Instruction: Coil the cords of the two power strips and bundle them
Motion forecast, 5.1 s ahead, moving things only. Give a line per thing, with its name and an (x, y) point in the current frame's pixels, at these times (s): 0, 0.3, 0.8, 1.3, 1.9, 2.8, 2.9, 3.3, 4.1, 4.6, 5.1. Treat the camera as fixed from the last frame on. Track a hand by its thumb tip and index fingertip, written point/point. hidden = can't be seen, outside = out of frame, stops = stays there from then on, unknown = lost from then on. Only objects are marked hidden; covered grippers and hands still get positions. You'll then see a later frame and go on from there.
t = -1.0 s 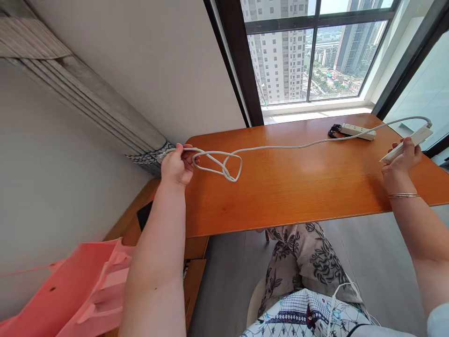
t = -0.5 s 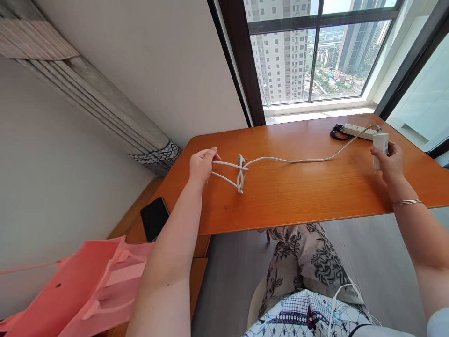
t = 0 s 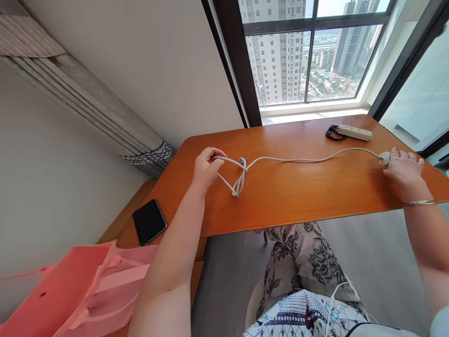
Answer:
white power strip with white cord: (387, 159) (399, 164) (402, 172) (401, 172) (402, 173) (395, 171) (395, 171) (399, 173) stops
left hand: (221, 160)/(224, 159) (237, 161)/(240, 159) (264, 170)/(265, 169) (275, 179)/(275, 177) (234, 162)/(233, 159) (217, 162)/(196, 150) (223, 168)/(204, 153) (215, 163)/(220, 161) (208, 149)/(216, 153) (258, 175)/(262, 165) (266, 177)/(264, 156)
right hand: (382, 162)/(391, 150) (319, 165)/(321, 150) (271, 176)/(270, 174) (274, 171)/(277, 166) (283, 164)/(282, 163) (280, 174)/(279, 161) (280, 175)/(279, 163) (284, 175)/(281, 174) (280, 177)/(282, 176) (279, 169)/(276, 155) (282, 162)/(280, 160)

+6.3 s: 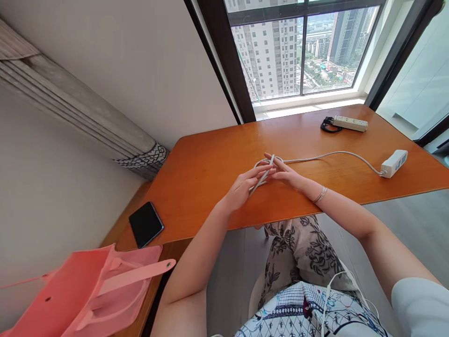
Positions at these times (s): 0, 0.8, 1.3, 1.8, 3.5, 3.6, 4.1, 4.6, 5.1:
white power strip with white cord: (394, 163) (392, 163) (388, 161) (389, 161) (385, 160) (385, 160) (386, 161) (404, 155) (404, 149)
left hand: (261, 181)/(274, 169) (190, 160)/(183, 159) (209, 164)/(209, 157) (253, 198)/(254, 187) unknown
right hand: (269, 175)/(261, 155) (274, 169)/(269, 165) (273, 167)/(271, 166) (281, 168)/(280, 160) (278, 175)/(272, 172) (276, 176)/(271, 172) (314, 162)/(308, 152) (361, 157)/(373, 151) (354, 133)/(364, 129)

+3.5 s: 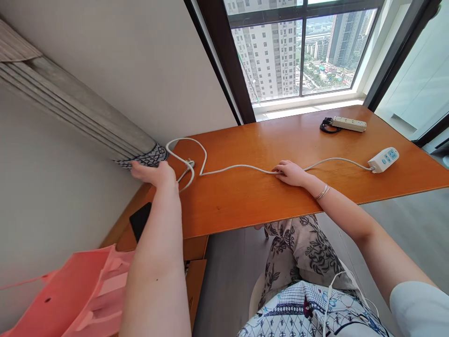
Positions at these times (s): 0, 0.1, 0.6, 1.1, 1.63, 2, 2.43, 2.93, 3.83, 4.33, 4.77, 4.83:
white power strip with white cord: (384, 160) (384, 160) (384, 161) (401, 154) (398, 148) (396, 150) stops
cream power strip with black cord: (349, 124) (349, 124) (349, 124) (349, 124) (349, 124) (343, 122) (342, 123) (330, 123) (296, 171) (325, 167) (414, 143) (410, 145)
right hand: (278, 175)/(272, 172) (276, 176)/(271, 173) (313, 162)/(307, 152) (360, 157)/(372, 151) (353, 133)/(363, 129) (341, 131)/(348, 121) (346, 131)/(357, 123) (331, 133)/(340, 129) (302, 181)/(303, 168) (331, 174)/(331, 160) (412, 148)/(422, 132) (417, 148)/(422, 132)

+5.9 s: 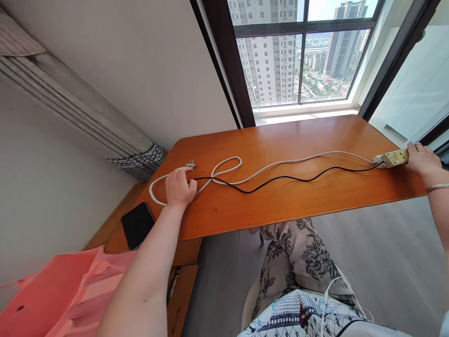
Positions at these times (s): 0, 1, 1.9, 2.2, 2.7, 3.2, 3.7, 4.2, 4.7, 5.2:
white power strip with white cord: (380, 159) (380, 159) (393, 161) (394, 163) (362, 167) (330, 163) (329, 163) (328, 164) (326, 165) (322, 163)
cream power strip with black cord: (395, 158) (398, 166) (407, 167) (412, 170) (363, 186) (339, 183) stops
left hand: (193, 178)/(193, 170) (245, 189)/(247, 182) (236, 179)/(236, 179) (231, 173)/(229, 175) (246, 157)/(242, 166) (237, 151)/(236, 135) (218, 143)/(209, 133) (222, 158)/(217, 151) (236, 134)/(230, 127) (294, 133)/(290, 113)
right hand: (406, 156)/(410, 143) (382, 162)/(386, 159) (288, 172)/(280, 164) (288, 162)/(283, 167) (287, 24)/(286, 40) outside outside outside outside outside

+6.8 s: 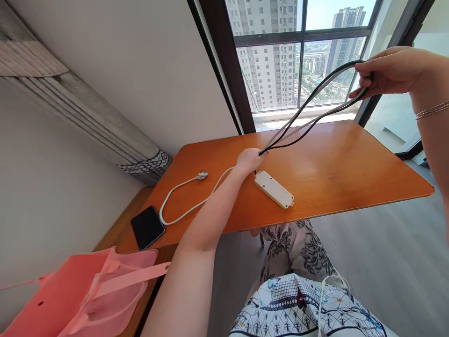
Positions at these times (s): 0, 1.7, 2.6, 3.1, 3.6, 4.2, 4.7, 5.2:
white power strip with white cord: (262, 157) (302, 155) (304, 166) (309, 176) (306, 183) (294, 177) (298, 174) (300, 168)
cream power strip with black cord: (274, 189) (307, 184) (309, 191) (312, 198) (319, 204) (313, 199) (304, 197) (314, 190)
left hand: (269, 154)/(259, 161) (300, 146)/(300, 163) (283, 150)/(288, 159) (290, 155)/(291, 170) (294, 169)/(297, 181) (286, 166)/(295, 170) (272, 153)/(281, 153) (280, 162)/(280, 160)

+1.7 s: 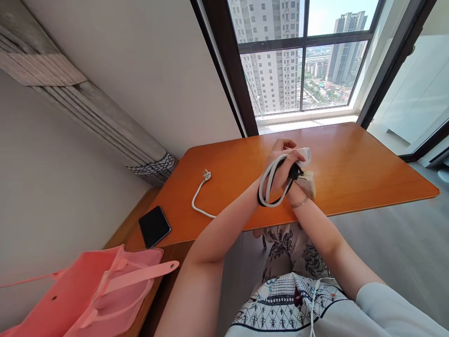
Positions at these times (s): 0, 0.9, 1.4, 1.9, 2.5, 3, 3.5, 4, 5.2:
white power strip with white cord: (302, 155) (304, 167) (309, 176) (306, 184) (295, 178) (298, 174) (301, 168) (282, 162) (289, 175)
cream power strip with black cord: (307, 184) (309, 192) (312, 198) (319, 204) (314, 199) (304, 197) (314, 191) (287, 178) (307, 190)
left hand: (299, 147)/(300, 164) (284, 151)/(289, 160) (290, 156)/(291, 171) (294, 170)/(298, 182) (287, 166)/(296, 171) (273, 154)/(282, 154) (281, 163)/(280, 161) (280, 158)/(281, 151) (295, 164)/(291, 163)

